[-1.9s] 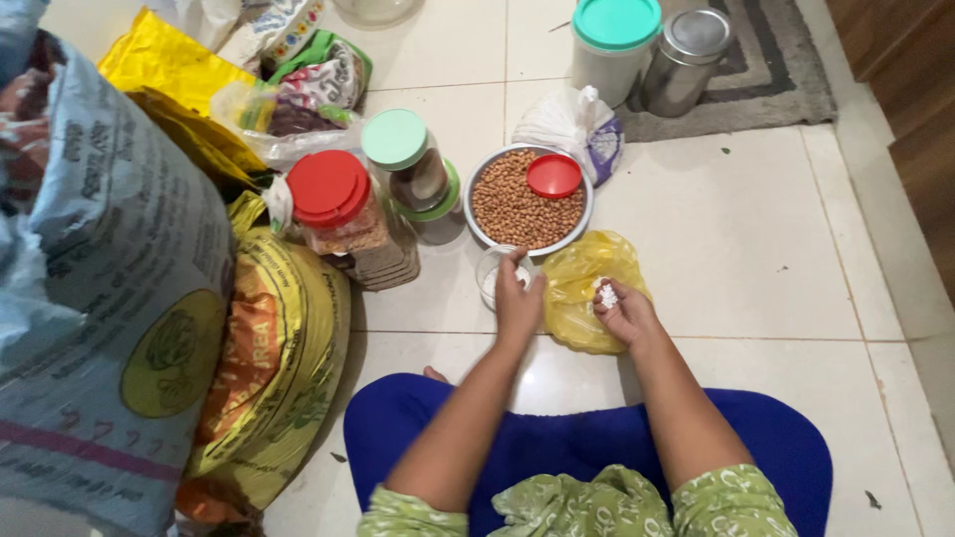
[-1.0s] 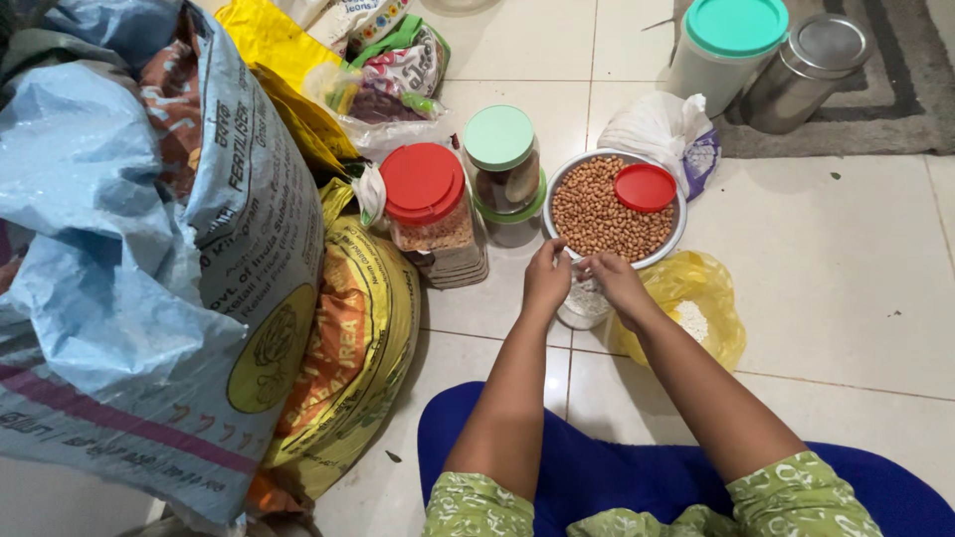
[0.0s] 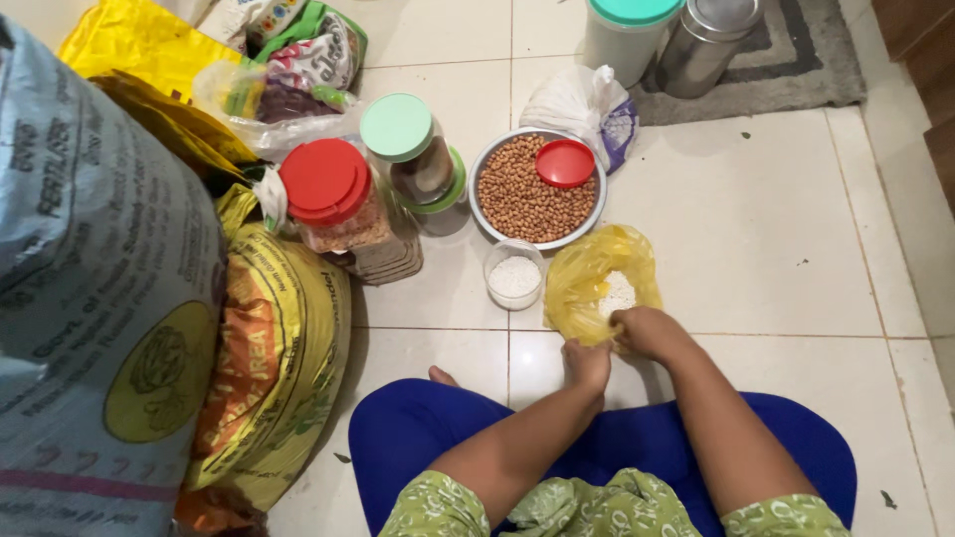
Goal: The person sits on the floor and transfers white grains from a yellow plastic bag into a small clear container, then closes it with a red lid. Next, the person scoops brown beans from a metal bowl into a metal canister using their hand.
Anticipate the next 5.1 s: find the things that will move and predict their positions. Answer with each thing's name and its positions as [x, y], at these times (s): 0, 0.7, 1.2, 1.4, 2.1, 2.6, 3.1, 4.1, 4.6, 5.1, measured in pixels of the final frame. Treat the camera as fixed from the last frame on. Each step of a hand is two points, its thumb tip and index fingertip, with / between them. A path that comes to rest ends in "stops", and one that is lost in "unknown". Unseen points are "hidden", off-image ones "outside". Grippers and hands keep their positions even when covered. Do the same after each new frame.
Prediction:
yellow plastic bag: [600, 283] [619, 289] [619, 285] [616, 285] [607, 286] [607, 286] [607, 286] [607, 286] [646, 282] [645, 279]
small clear container: [513, 276] [513, 276] [513, 276] [513, 276] [513, 276] [517, 280] [572, 291] [547, 286] [531, 279] [531, 279]
left hand: [608, 343]/[578, 343] [594, 312]/[589, 306] [593, 301]/[592, 293] [579, 306]/[572, 295] [596, 298]/[557, 270] [491, 245]/[487, 237] [551, 278]/[546, 266] [515, 274]/[523, 260] [642, 301]/[583, 279] [621, 290]/[607, 283]
right hand: [616, 340]/[608, 324] [619, 307]/[623, 297] [613, 294]/[608, 297] [609, 300]/[607, 297] [619, 276]/[614, 284] [610, 270]/[602, 274] [638, 255]/[629, 258] [638, 273]/[633, 265] [639, 294]/[645, 287] [628, 284]/[628, 282]

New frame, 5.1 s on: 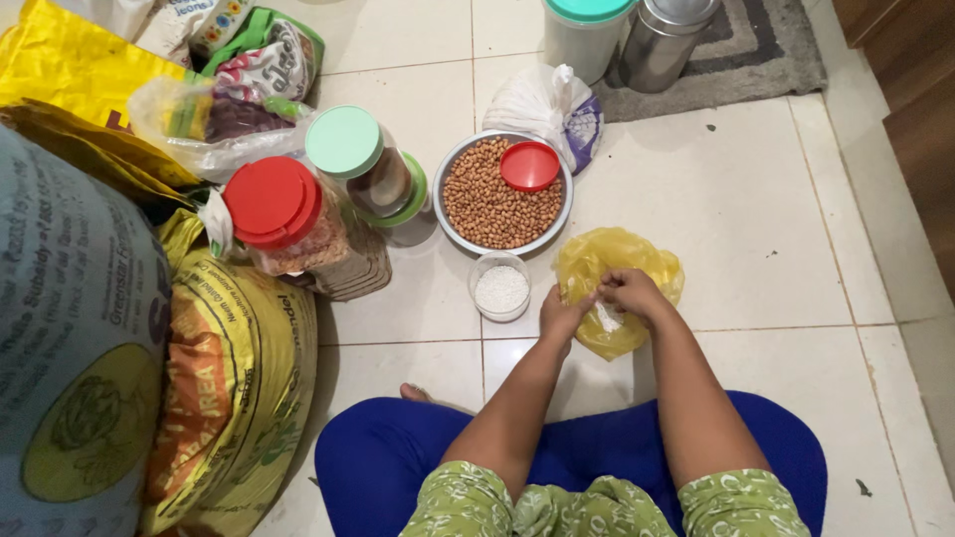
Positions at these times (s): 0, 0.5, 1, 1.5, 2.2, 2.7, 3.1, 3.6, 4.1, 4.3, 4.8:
yellow plastic bag: [616, 283] [608, 276] [607, 271] [602, 272] [600, 268] [601, 269] [597, 267] [593, 268] [598, 277] [600, 278] [602, 268]
left hand: [592, 295]/[578, 289] [576, 287]/[568, 278] [583, 288]/[582, 281] [579, 286]/[580, 280] [582, 288]/[576, 275] [586, 312]/[573, 291] [589, 297]/[581, 290] [577, 289]/[571, 280] [565, 288]/[550, 281] [577, 294]/[546, 280] [574, 318]/[560, 278]
right hand: [600, 289]/[601, 286] [605, 285]/[608, 270] [603, 280]/[599, 274] [602, 283]/[598, 267] [598, 280]/[599, 266] [602, 275]/[605, 260] [597, 279]/[606, 257] [592, 281]/[604, 272] [610, 319]/[605, 314] [611, 305]/[592, 298] [609, 278]/[595, 270]

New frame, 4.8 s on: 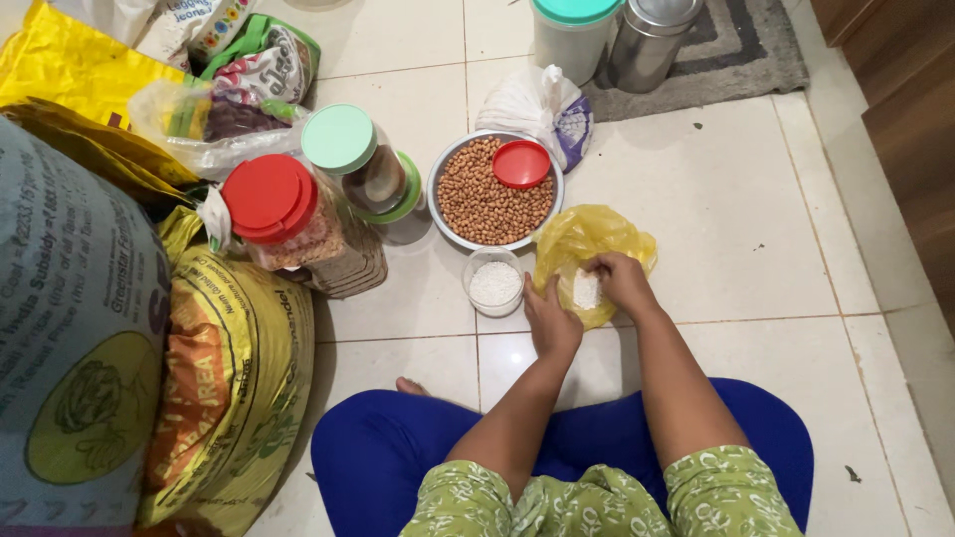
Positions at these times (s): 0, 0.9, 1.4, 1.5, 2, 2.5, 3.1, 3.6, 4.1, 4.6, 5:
yellow plastic bag: [594, 260] [596, 263] [597, 265] [598, 264] [590, 270] [590, 270] [590, 270] [590, 270] [596, 262] [603, 268] [617, 258]
small clear container: [494, 282] [494, 282] [494, 282] [494, 282] [491, 287] [500, 288] [514, 299] [509, 287] [522, 297] [526, 293] [527, 289]
left hand: [568, 311]/[554, 271] [572, 316]/[550, 270] [551, 321]/[553, 270] [551, 320]/[556, 268] [470, 307]/[455, 266] [497, 319]/[496, 311] [494, 307]/[488, 289] [522, 306]/[519, 297] [515, 294]/[513, 290] [527, 295]/[526, 281] [595, 319]/[590, 320]
right hand: [602, 271]/[589, 264] [577, 307]/[571, 279] [577, 289]/[580, 282] [581, 289]/[584, 285] [581, 281]/[578, 279] [564, 260]/[559, 255] [522, 283]/[509, 272] [594, 324]/[595, 316] [589, 304]/[593, 302] [592, 326]/[583, 317] [604, 307]/[600, 301]

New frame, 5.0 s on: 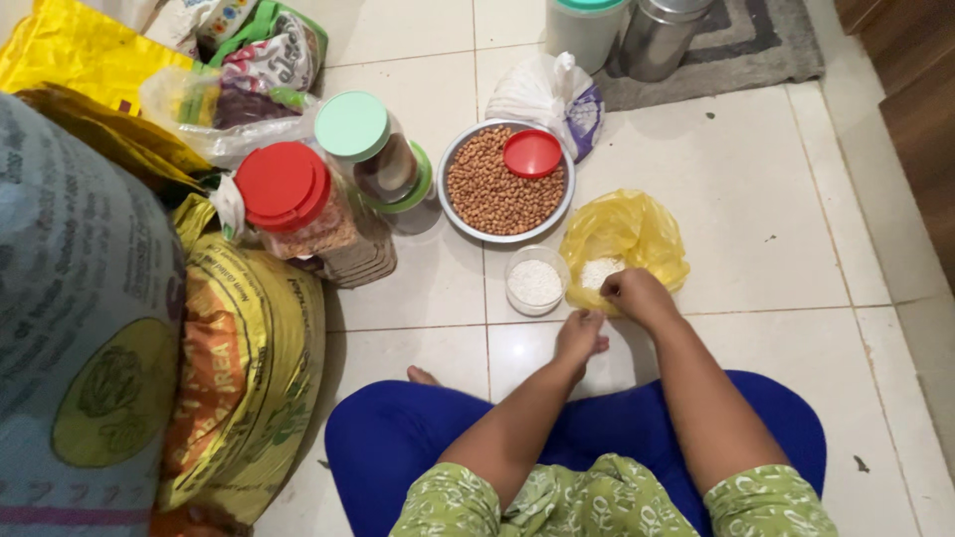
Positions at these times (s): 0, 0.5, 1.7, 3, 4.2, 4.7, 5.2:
yellow plastic bag: [624, 249] [621, 249] [618, 252] [624, 257] [612, 264] [622, 265] [606, 267]
left hand: [601, 310]/[595, 312] [584, 302]/[587, 297] [576, 304]/[581, 293] [588, 291]/[584, 273] [571, 305]/[560, 303] [580, 303]/[565, 307] [589, 297]/[557, 285]
right hand: [610, 299]/[605, 293] [611, 290]/[605, 289] [620, 278]/[609, 263] [606, 274]/[612, 273] [607, 284]/[607, 280] [529, 278]/[525, 268] [623, 276]/[623, 271]

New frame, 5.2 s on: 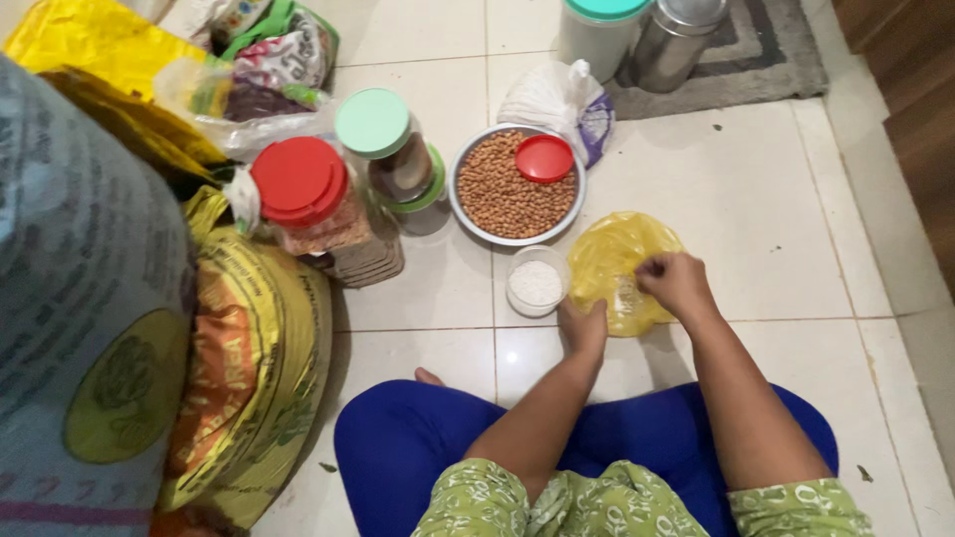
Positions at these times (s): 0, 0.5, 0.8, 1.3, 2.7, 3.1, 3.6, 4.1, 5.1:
yellow plastic bag: [621, 272] [636, 268] [638, 268] [632, 261] [619, 268] [633, 266] [627, 275] [624, 269] [625, 251]
left hand: [603, 301]/[571, 288] [600, 282]/[594, 283] [590, 288]/[585, 276] [624, 296]/[599, 285] [586, 298]/[571, 290] [587, 308]/[568, 299] [571, 306]/[581, 295] [617, 307]/[563, 300] [597, 297]/[579, 283]
right hand: [637, 280]/[638, 275] [610, 306]/[606, 291] [611, 299]/[612, 285] [631, 281]/[627, 267] [640, 277]/[627, 268] [608, 271]/[589, 261] [556, 265]/[535, 255] [647, 295]/[694, 283] [620, 279]/[619, 264]

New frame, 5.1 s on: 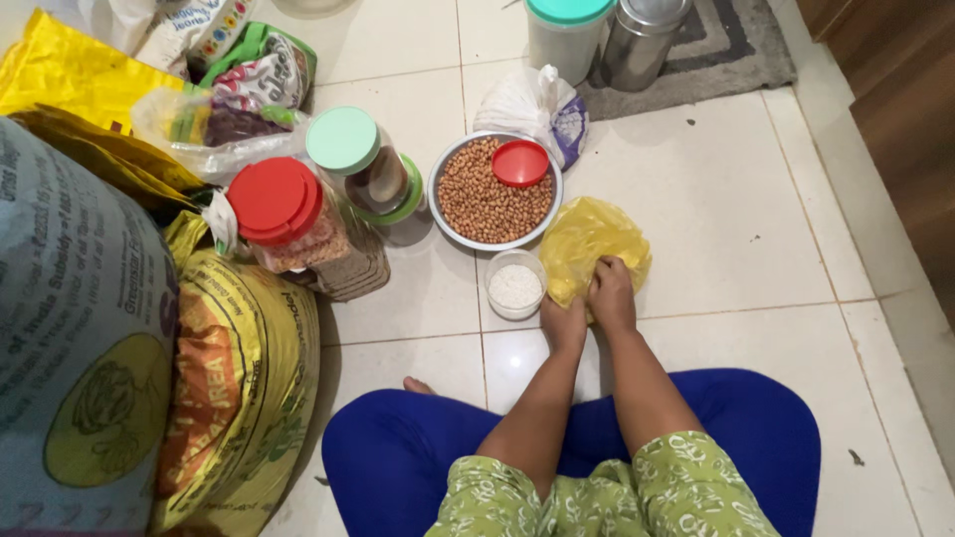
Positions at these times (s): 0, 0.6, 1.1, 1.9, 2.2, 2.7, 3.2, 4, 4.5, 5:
yellow plastic bag: [594, 251] [593, 243] [623, 239] [595, 265] [588, 292] [588, 292] [588, 292] [601, 258] [609, 258] [593, 265]
left hand: [576, 297]/[558, 284] [575, 291]/[566, 276] [634, 290]/[611, 248] [574, 293]/[581, 283] [566, 320]/[551, 320] [533, 330]/[524, 328] [549, 317]/[540, 316] [608, 334]/[598, 298] [612, 325]/[602, 297] [573, 310]/[570, 280]
right hand: [598, 278]/[595, 264] [590, 272]/[590, 268] [622, 254]/[608, 241] [653, 248]/[654, 241] [638, 252]/[636, 243] [541, 252]/[526, 252] [533, 274]/[519, 258] [639, 287]/[636, 282] [540, 277]/[539, 265] [585, 265]/[631, 224]

